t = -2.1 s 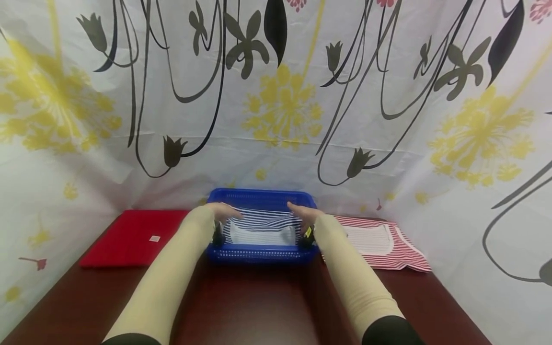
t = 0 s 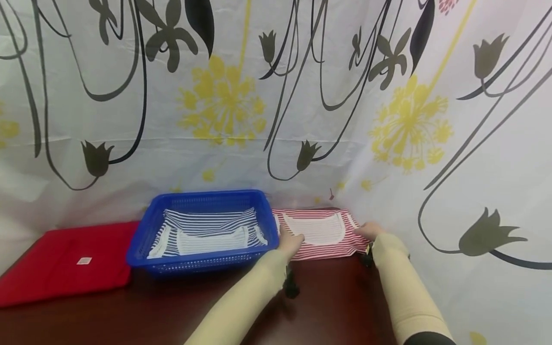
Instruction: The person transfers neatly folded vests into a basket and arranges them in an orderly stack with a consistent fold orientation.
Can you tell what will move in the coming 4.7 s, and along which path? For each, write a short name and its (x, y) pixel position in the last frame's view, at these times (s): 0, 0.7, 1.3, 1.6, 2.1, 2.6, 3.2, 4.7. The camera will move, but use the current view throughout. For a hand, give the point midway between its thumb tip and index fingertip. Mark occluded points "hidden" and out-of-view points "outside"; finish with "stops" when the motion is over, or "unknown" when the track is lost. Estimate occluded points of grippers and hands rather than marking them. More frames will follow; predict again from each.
red and white striped vest: (319, 234) (321, 234) (320, 241) (320, 242) (321, 244) (324, 248) (327, 251) (345, 239)
left hand: (295, 232) (288, 231) (288, 234) (288, 235) (290, 237) (291, 237) (298, 237) (307, 219)
right hand: (363, 233) (366, 235) (366, 239) (365, 240) (365, 242) (365, 233) (368, 240) (389, 225)

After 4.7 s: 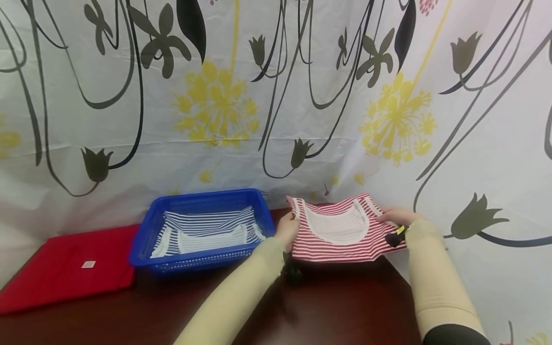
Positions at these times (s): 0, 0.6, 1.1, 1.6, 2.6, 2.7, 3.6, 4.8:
red and white striped vest: (338, 230) (333, 219) (323, 213) (307, 208) (253, 202) (247, 203) (214, 214) (213, 226)
left hand: (303, 214) (295, 201) (284, 196) (267, 190) (210, 185) (204, 185) (170, 198) (178, 208)
right hand: (381, 217) (379, 206) (368, 200) (351, 195) (298, 187) (293, 188) (261, 195) (256, 206)

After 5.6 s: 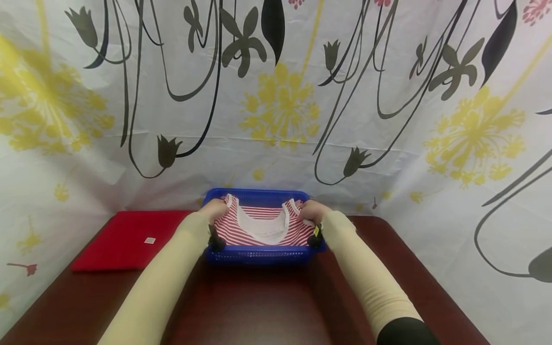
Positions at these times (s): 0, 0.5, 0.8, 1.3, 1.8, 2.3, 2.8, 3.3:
left hand: (234, 211) (229, 209) (230, 209) (226, 198) (241, 200) (242, 198) (233, 192) (146, 172)
right hand: (303, 215) (304, 215) (305, 214) (307, 209) (300, 209) (301, 210) (294, 203) (215, 188)

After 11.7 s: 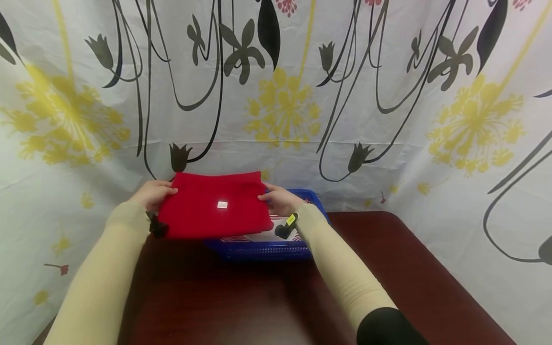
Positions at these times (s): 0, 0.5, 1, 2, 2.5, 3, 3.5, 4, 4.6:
folded red vest: (216, 205) (232, 203) (254, 202) (268, 213) (268, 216) (269, 220) stops
right hand: (262, 189) (277, 188) (297, 188) (307, 200) (305, 203) (306, 207) (305, 210) (303, 215) (307, 208)

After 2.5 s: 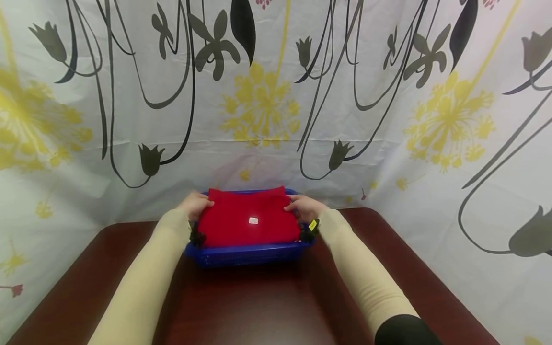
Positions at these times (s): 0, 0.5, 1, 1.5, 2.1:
left hand: (217, 202) (219, 206) (220, 213) (216, 214) (215, 214)
right hand: (287, 202) (288, 207) (286, 210) (285, 215) (289, 208)

